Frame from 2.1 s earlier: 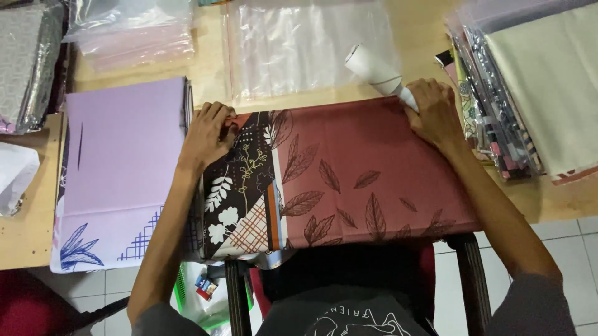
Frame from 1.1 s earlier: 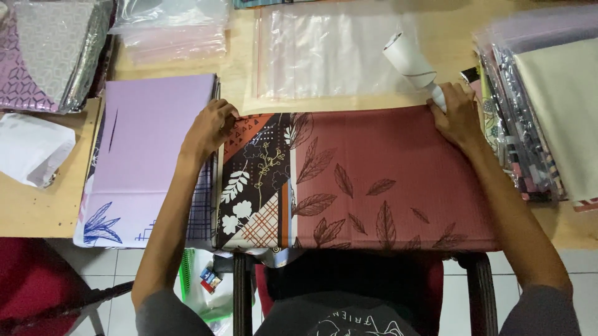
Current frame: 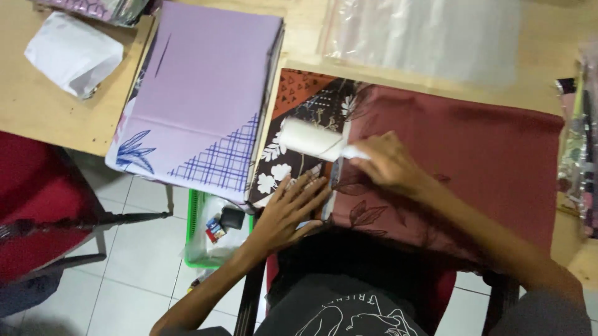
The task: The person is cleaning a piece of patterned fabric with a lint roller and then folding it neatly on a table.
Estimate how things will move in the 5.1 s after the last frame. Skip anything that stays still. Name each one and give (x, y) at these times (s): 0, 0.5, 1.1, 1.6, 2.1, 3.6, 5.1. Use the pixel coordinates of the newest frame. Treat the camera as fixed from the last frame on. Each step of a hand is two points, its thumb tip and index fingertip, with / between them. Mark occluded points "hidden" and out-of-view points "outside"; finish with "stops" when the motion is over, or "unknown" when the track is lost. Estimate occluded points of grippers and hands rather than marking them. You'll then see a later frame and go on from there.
white lint roller: (322, 144) (324, 61) (307, 193) (412, 206) (589, 256) (478, 133) (551, 53)
left hand: (326, 223)/(333, 188) (319, 221)/(325, 185) (294, 148)/(294, 117) (322, 159)/(320, 127) (328, 157)/(321, 126) (357, 120)/(366, 89) (315, 77)/(313, 81)
right hand: (352, 159)/(351, 146) (349, 89)/(349, 77) (307, 227)/(299, 233) (405, 239)/(399, 238) (559, 283)/(549, 266) (472, 170)/(466, 164) (532, 105)/(525, 103)

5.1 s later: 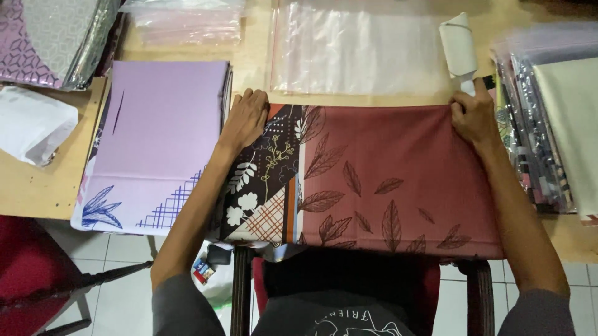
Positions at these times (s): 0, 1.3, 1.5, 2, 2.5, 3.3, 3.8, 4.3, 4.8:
white lint roller: (461, 58) (306, 236) (305, 168) (315, 220) (325, 225) (376, 226) (387, 233) (499, 226) (490, 236)
left hand: (263, 109)/(262, 112) (303, 130)/(316, 110) (304, 130)/(317, 109) (288, 141)/(283, 106) (285, 198)/(278, 168) (292, 204)/(275, 167) stops
right hand: (457, 103)/(452, 103) (338, 237)/(333, 225) (331, 189)/(329, 175) (330, 261)/(336, 248) (330, 263)/(337, 255) (374, 266)/(368, 263) (394, 276)/(393, 266) (480, 260)/(469, 257) (475, 266)/(466, 262)

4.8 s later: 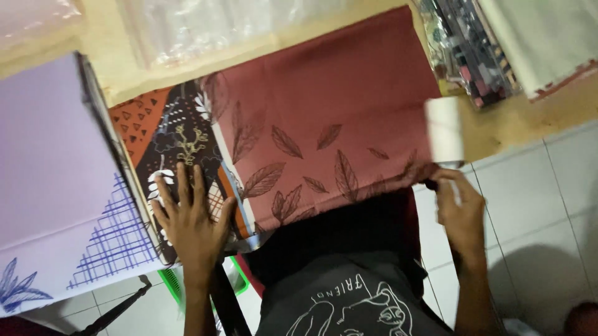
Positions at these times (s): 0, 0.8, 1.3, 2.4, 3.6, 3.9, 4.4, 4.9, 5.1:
white lint roller: (447, 146) (164, 136) (204, 245) (323, 176) (292, 99) (377, 35) (322, 88) (388, 39) (316, 95)
left hand: (234, 197)/(196, 163) (142, 96)/(148, 98) (143, 95)/(154, 92) (211, 189)/(186, 158) (253, 108)/(240, 70) stops
right hand: (440, 182)/(431, 181) (208, 134)/(198, 124) (243, 231)/(233, 221) (333, 209)/(332, 222) (316, 132)/(312, 118) (384, 78)/(386, 61) (343, 124)/(344, 113) (385, 88)/(392, 76) (339, 130)/(338, 118)

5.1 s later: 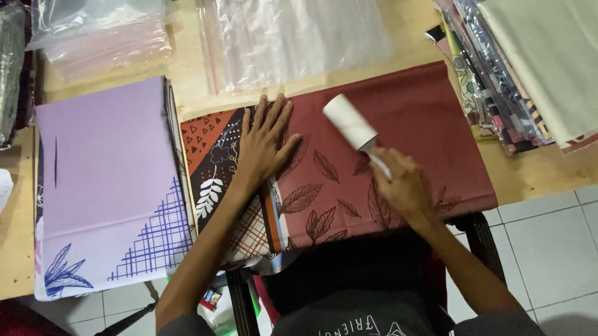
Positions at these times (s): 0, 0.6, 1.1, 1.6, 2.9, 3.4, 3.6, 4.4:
white lint roller: (357, 132) (419, 98) (440, 95) (365, 152) (408, 162) (466, 142) (482, 154) (434, 180)
left hand: (303, 136)/(294, 102) (302, 134)/(293, 101) (302, 135)/(293, 101) (302, 134)/(293, 100) (320, 173)/(314, 117) (327, 191)/(324, 126) (326, 191)/(323, 126) (325, 174)/(321, 120)
right hand: (375, 164)/(375, 154) (416, 142)/(423, 130) (442, 130)/(446, 118) (379, 185)/(380, 176) (410, 204)/(419, 194) (460, 177)/(468, 169) (467, 199)/(477, 194) (430, 223)/(442, 212)

